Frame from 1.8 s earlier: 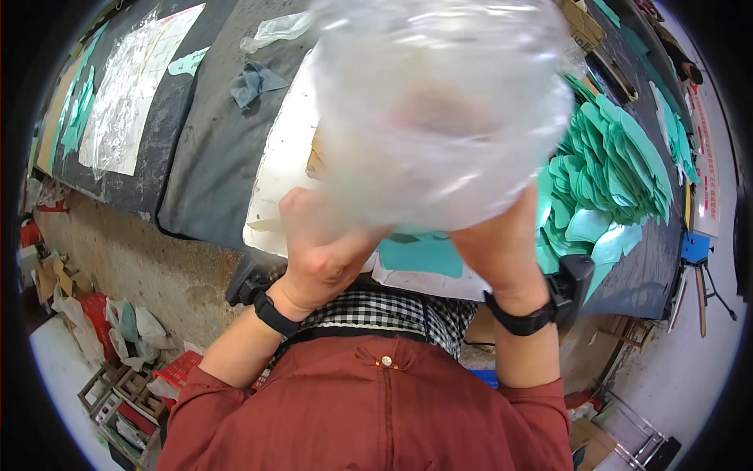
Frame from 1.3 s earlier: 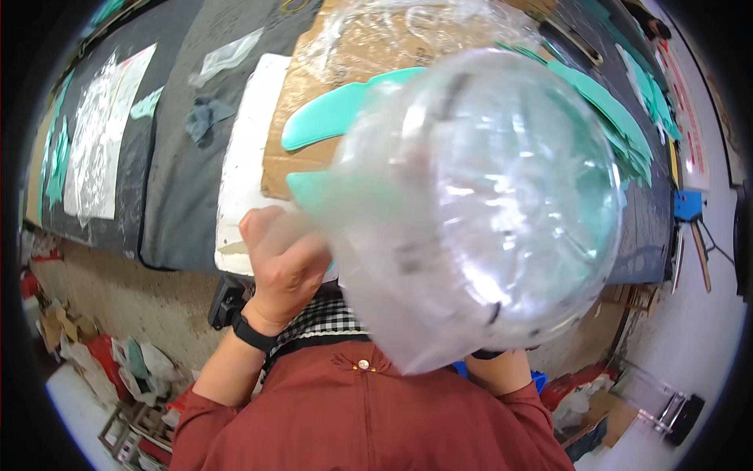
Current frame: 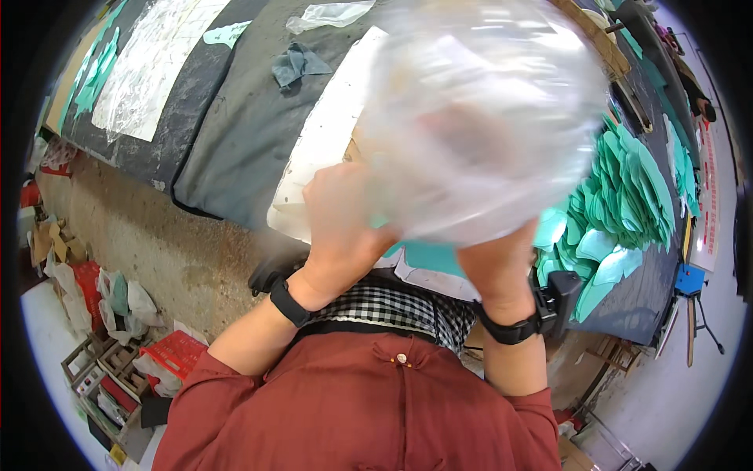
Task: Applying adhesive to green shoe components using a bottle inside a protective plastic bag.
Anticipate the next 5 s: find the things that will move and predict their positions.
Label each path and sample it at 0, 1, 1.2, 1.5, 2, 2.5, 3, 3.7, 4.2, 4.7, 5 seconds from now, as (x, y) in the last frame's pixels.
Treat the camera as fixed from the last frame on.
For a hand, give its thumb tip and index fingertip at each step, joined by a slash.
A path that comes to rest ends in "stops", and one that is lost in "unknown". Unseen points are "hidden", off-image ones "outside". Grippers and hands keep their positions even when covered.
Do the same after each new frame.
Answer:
glue bottle in clear plastic bag: (482, 124) (589, 212) (620, 225) (553, 242) (505, 154) (368, 149) (479, 128) (577, 250) (629, 263) (634, 280) (646, 287)
green wing-shaped shoe piece: (476, 108) (476, 108) (476, 108) (476, 108) (476, 108) (476, 108) (476, 108) (476, 108) (477, 105) (501, 105) (523, 195)
left hand: (405, 231)/(389, 202) (403, 222)/(386, 184) (406, 224)/(391, 185) (403, 220)/(394, 185) (389, 218)/(388, 187) (349, 212)/(339, 167) (355, 193)/(360, 163) (399, 133)/(398, 100) (406, 130)/(402, 90) (405, 98)/(400, 76) (417, 193)/(412, 160)
right hand: (434, 188)/(452, 164) (548, 224)/(551, 207) (569, 226)/(576, 207) (428, 267)/(434, 249) (415, 232)/(431, 209) (405, 229)/(410, 178) (469, 199)/(487, 163) (534, 246)/(556, 228) (603, 251)/(629, 244) (626, 271)/(640, 250) (663, 310)/(669, 257)

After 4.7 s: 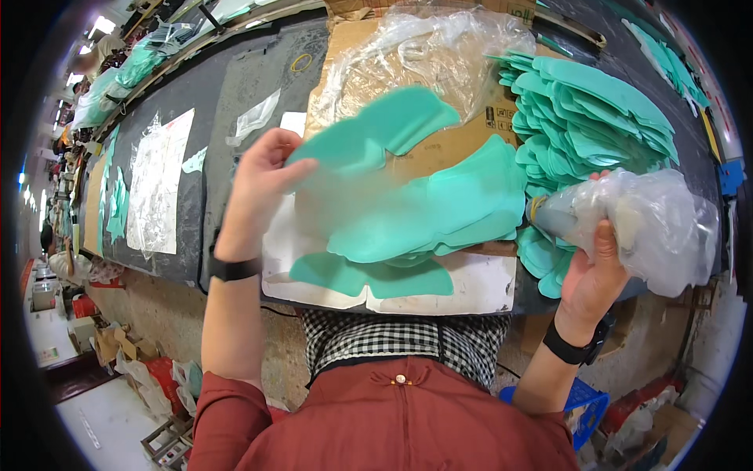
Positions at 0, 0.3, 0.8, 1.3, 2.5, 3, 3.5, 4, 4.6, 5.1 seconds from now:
glue bottle in clear plastic bag: (629, 224) (641, 227) (542, 133) (559, 125) (439, 145) (484, 171) (566, 192) (583, 192) (582, 129) (588, 181)
green wing-shaped shoe piece: (376, 130) (413, 202) (414, 226) (415, 223) (369, 251) (361, 246) (395, 234) (402, 228) (420, 217) (427, 219)
left hand: (314, 165)/(304, 150) (340, 238)/(329, 214) (375, 259)/(363, 240) (370, 253)/(365, 238) (342, 249)/(360, 237) (305, 212)/(351, 231) (337, 243)/(359, 231) (333, 246)/(351, 228) (336, 247)/(352, 230) (333, 246)/(346, 227)
right hand: (606, 220)/(627, 183) (669, 249)/(664, 170) (502, 195)/(502, 163) (503, 183)/(495, 154) (402, 244)/(393, 221) (435, 234)/(424, 213) (503, 226)/(503, 205) (526, 225)/(528, 204) (535, 172)/(555, 143) (530, 210)/(549, 185)

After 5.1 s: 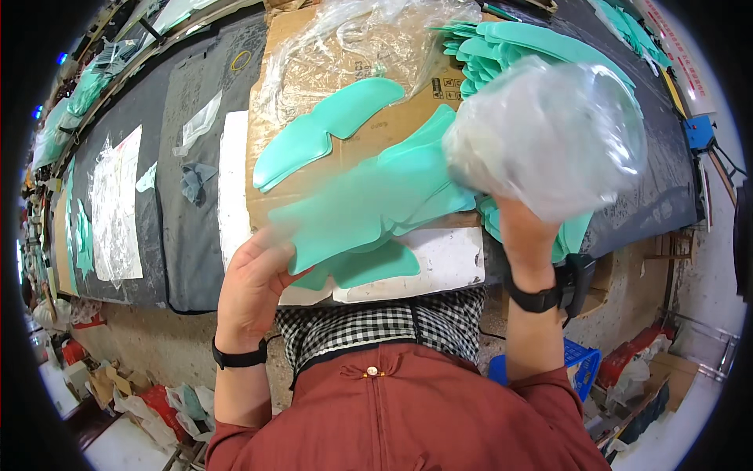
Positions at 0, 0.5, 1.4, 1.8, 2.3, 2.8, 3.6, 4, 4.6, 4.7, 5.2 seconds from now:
glue bottle in clear plastic bag: (544, 139) (515, 76) (300, 186) (360, 127) (207, 256) (518, 75) (601, 171) (502, 174) (518, 103) (497, 107) (498, 70)
green wing-shaped shoe piece: (376, 200) (375, 203) (360, 219) (353, 226) (391, 181) (381, 196) (379, 192) (388, 199) stops
left hand: (287, 243)/(298, 222) (287, 245)/(298, 225) (226, 259)/(260, 227) (213, 225)/(282, 210) (226, 262)/(254, 229) (298, 251)/(285, 203) (301, 260)/(321, 246) (341, 270)/(334, 247) (392, 244)/(386, 168) (391, 243)/(385, 172) (358, 250)/(343, 209)
right hand: (485, 176)/(502, 148) (466, 132)/(477, 106) (296, 252)/(286, 216) (334, 223)/(324, 198) (272, 269)/(252, 226) (461, 128)/(475, 96) (605, 186)/(593, 111) (443, 211)/(448, 174) (453, 169)/(457, 130) (445, 165)/(454, 130) (447, 150)/(439, 129)

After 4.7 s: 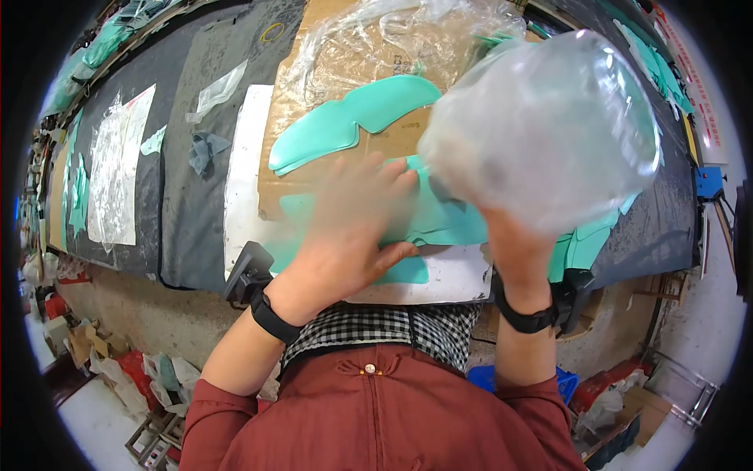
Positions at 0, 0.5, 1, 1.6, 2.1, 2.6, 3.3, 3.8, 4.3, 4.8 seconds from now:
glue bottle in clear plastic bag: (539, 132) (546, 95) (574, 105) (541, 198) (350, 210) (376, 94) (486, 125) (448, 40) (573, 161) (681, 193)
left hand: (407, 248)/(414, 176) (371, 250)/(364, 206) (372, 253)/(363, 211) (390, 244)/(377, 203) (334, 272)/(322, 239) (337, 256)/(316, 221) (350, 244)/(305, 135) (411, 187)/(387, 85) (501, 251)/(475, 66) (340, 259)/(319, 179)
right hand: (475, 178)/(495, 147) (481, 165)/(476, 142) (516, 140)/(528, 118) (476, 200)/(500, 196) (352, 243)/(363, 217) (359, 214)/(359, 137) (497, 139)/(470, 108) (427, 211)/(449, 100) (477, 216)/(545, 80) (681, 229)/(663, 132)

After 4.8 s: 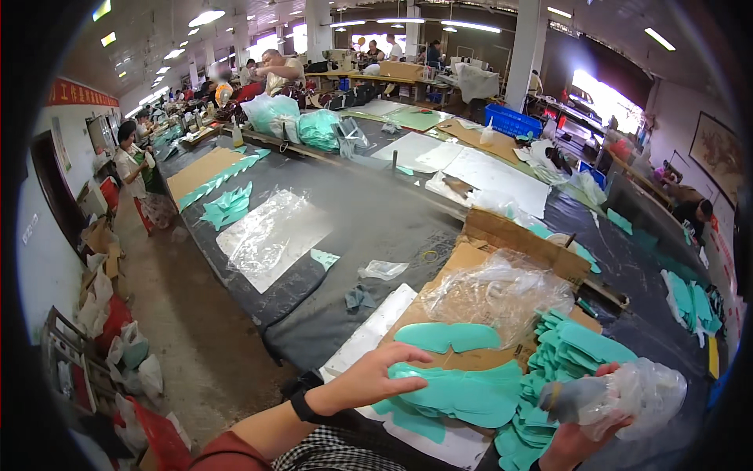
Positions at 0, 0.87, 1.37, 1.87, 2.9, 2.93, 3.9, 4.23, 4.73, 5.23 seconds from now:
glue bottle in clear plastic bag: (618, 398) (494, 403) (494, 426) (522, 414) (508, 411) (521, 404) (501, 370) (497, 389) (485, 362) (464, 353)
left hand: (423, 391)/(431, 356) (437, 435)/(449, 400) (442, 454)/(463, 409) (462, 449)/(487, 387) (395, 408)/(408, 395) (396, 408)/(409, 395) (403, 405)/(411, 386) (390, 397)/(395, 372) (395, 396)/(391, 374) (390, 393)/(390, 378)
right hand: (608, 414)/(617, 367) (446, 426)/(485, 383) outside/(507, 380) (505, 443)/(524, 385) (476, 401)/(497, 384) (486, 399)/(507, 381) (458, 394)/(463, 374) (443, 402)/(439, 387) (460, 397)/(450, 381) (413, 397)/(415, 383)

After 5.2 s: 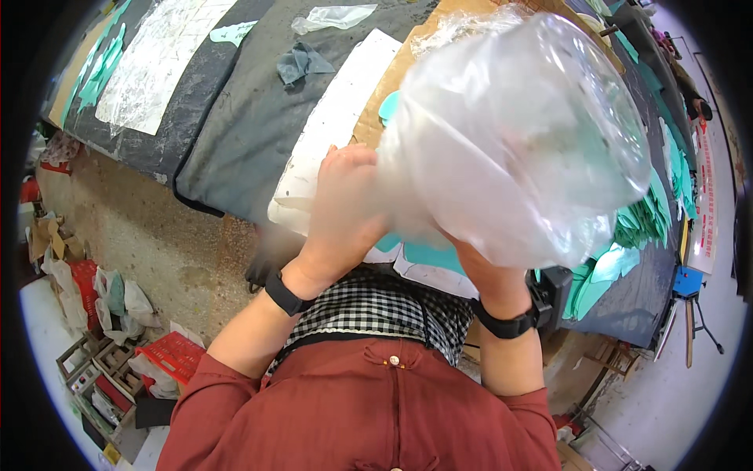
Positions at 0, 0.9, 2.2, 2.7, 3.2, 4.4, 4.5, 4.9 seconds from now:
glue bottle in clear plastic bag: (512, 144) (599, 146) (598, 223) (520, 147) (520, 106) (587, 228) (538, 219) (634, 274)
green wing-shaped shoe piece: (389, 108) (389, 108) (389, 108) hidden hidden (486, 113) (487, 108) (526, 149)
left hand: (393, 216)/(387, 189) (396, 203)/(381, 186) (382, 188)/(376, 178) (327, 117)/(334, 91) (300, 102)/(304, 75) (408, 108)/(402, 93) (415, 104)/(411, 91) (395, 125)/(393, 116)
right hand: (434, 219)/(435, 195) (543, 154)/(568, 137) (527, 248)/(562, 210) (458, 219)/(458, 194) (446, 130)/(445, 88) (501, 221)/(539, 194) (464, 226)/(502, 190) (649, 291)/(642, 242)

